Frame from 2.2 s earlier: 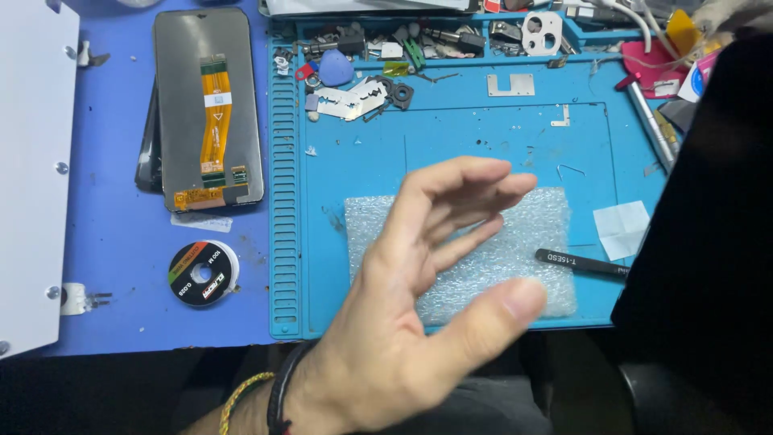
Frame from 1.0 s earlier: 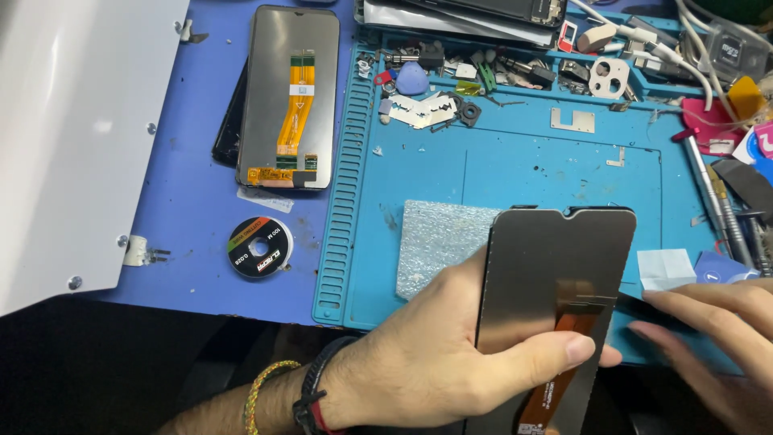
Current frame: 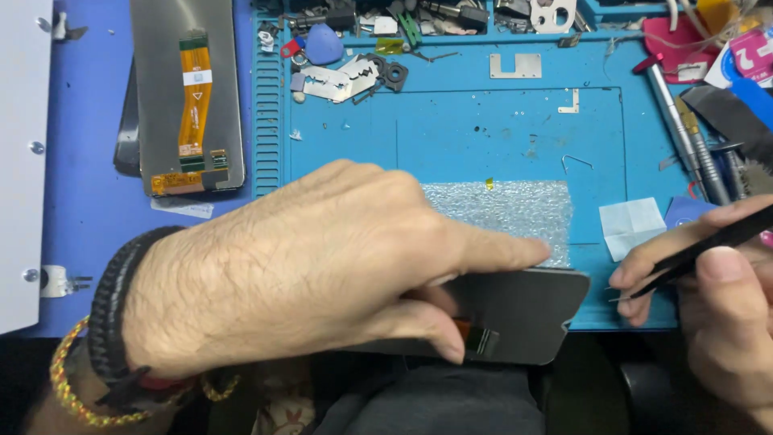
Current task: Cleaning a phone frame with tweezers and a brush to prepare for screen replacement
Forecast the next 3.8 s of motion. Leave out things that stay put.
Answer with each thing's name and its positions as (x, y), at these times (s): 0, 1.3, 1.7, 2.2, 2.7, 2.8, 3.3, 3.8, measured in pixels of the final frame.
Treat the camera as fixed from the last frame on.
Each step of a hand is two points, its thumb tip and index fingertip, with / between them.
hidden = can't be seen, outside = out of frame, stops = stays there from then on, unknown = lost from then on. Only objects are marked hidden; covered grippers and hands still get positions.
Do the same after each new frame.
phone display panel with orange flex cable: (465, 314) (440, 261) (441, 254) stops
black tweezers: (700, 251) (650, 212) (636, 220) (613, 226) (620, 236) (619, 235) (594, 224) (608, 226)
left hand: (457, 356)/(535, 258) (514, 340)/(471, 208) (517, 253)/(509, 221) (502, 253)/(508, 212) (489, 233)/(506, 217) (491, 232)/(504, 217) (483, 241)/(498, 217) (496, 248)/(499, 217)
right hand: (726, 253)/(713, 222) (689, 238)/(683, 219) (699, 263)/(682, 236) (674, 262)/(656, 251) (686, 267)/(676, 254) (681, 266)/(673, 257) (657, 271)/(656, 251) (690, 317)/(656, 270)

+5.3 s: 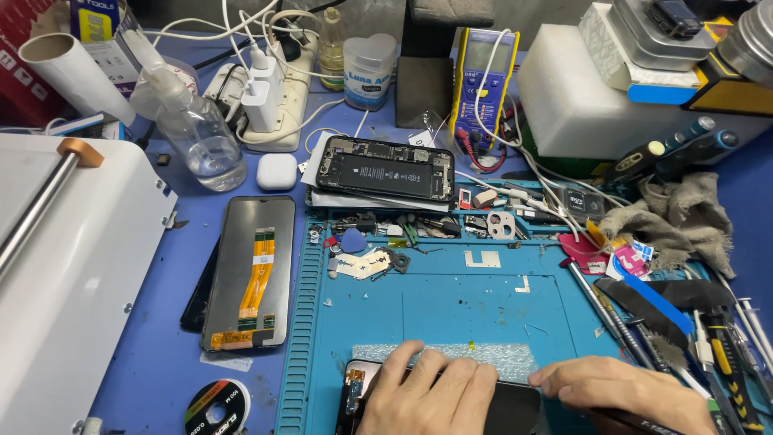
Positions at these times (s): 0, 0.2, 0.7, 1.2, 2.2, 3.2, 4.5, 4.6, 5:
black tweezers: (640, 424) (676, 414) (648, 411) (630, 390) (622, 427) (582, 411) (591, 407) (586, 408) (583, 412)
left hand: (476, 369)/(482, 383) (477, 367)/(483, 383) (482, 371)/(484, 382) (524, 419)/(489, 367) (489, 405)/(485, 373) (470, 383)/(481, 377) stops
right hand: (603, 425)/(558, 401) (615, 407)/(577, 382) (600, 409)/(568, 391) (600, 386)/(619, 380) outside/(619, 425) outside/(586, 413) (596, 397)/(561, 397) (592, 402)/(553, 397) (596, 413)/(549, 400)

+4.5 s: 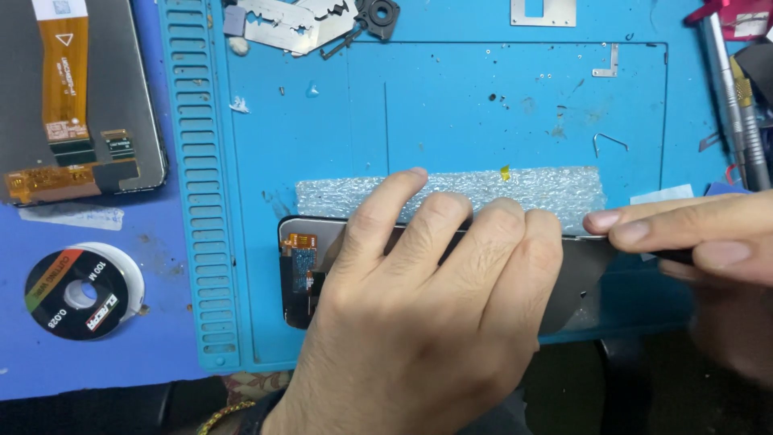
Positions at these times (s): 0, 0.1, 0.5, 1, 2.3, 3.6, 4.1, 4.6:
phone display panel with orange flex cable: (444, 275) (444, 276) (448, 277) (447, 277) (443, 275) (481, 275) (503, 274) (505, 282)
black tweezers: (680, 255) (666, 255) (652, 256) (677, 252) (608, 248) outside outside (761, 263)
left hand: (523, 235)/(525, 236) (523, 236)/(529, 231) (520, 245)/(530, 227) (580, 299)/(451, 227) (571, 291)/(456, 232) (511, 220)/(500, 231) (479, 195)/(502, 222) (479, 202)/(500, 229)
right hand: (703, 243)/(623, 236) (688, 250)/(608, 236) (678, 260)/(595, 237) (712, 254)/(662, 242) (628, 249)/(570, 218) (630, 250)/(619, 246) (693, 245)/(719, 214) (627, 273)/(616, 245)

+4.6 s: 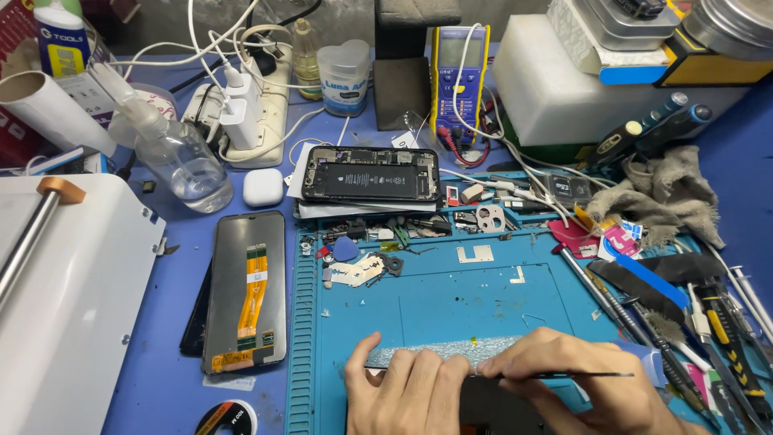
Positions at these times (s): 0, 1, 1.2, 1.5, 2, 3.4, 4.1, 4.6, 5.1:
phone display panel with orange flex cable: (465, 401) (466, 412) (464, 409) (455, 407) (441, 403) (428, 406) (444, 406) (457, 405) (459, 412)
black tweezers: (556, 375) (553, 368) (561, 365) (554, 362) (559, 372) (520, 383) (528, 385) (609, 386) hidden
left hand: (443, 358)/(460, 374) (473, 388)/(463, 376) outside/(462, 364) outside/(455, 367) outside/(440, 352) (470, 433)/(430, 369) outside/(436, 369) outside/(444, 373) outside/(472, 372)
right hand: (514, 387)/(499, 372) (516, 382)/(499, 365) (507, 379)/(497, 361) (503, 377)/(506, 357) (539, 371)/(539, 358) (529, 393)/(518, 377) (533, 392)/(529, 379) (602, 384)/(591, 373) outside/(632, 382)

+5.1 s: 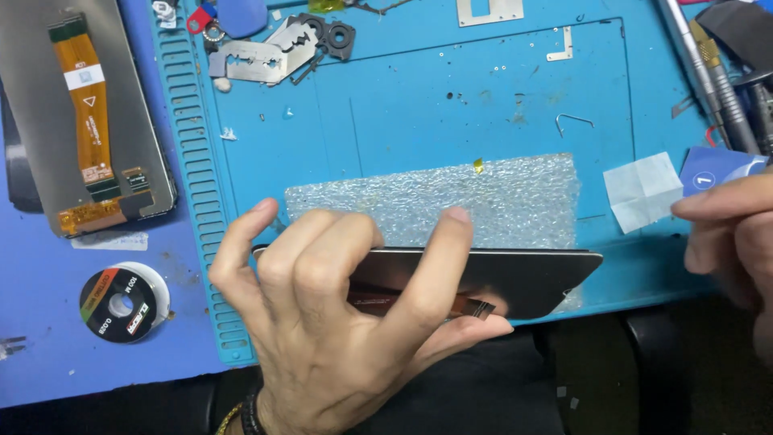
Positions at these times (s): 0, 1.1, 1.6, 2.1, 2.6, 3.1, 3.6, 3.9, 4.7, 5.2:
phone display panel with orange flex cable: (425, 283) (440, 291) (431, 280) (432, 275) (430, 277) (428, 279) (425, 289) (425, 291) (418, 282) (346, 279)
black tweezers: hidden (740, 257) (716, 265) (722, 259) (725, 263) (726, 258) (768, 243) (737, 240) (762, 186) hidden
left hand: (513, 322)/(453, 219) (533, 325)/(465, 245) (525, 306)/(461, 235) (514, 301)/(461, 231) (517, 302)/(463, 235) (520, 304)/(464, 235) (522, 318)/(457, 244) (522, 329)/(459, 246) (519, 337)/(443, 216) (364, 368)/(224, 190)
right hand: (727, 301)/(679, 200) (767, 281)/(701, 209) (756, 284)/(730, 262) (737, 243)/(679, 236) (728, 247)/(652, 257) (760, 240)/(681, 241) (701, 229)/(630, 235) (639, 243)/(611, 245) (677, 202)/(694, 202) unknown

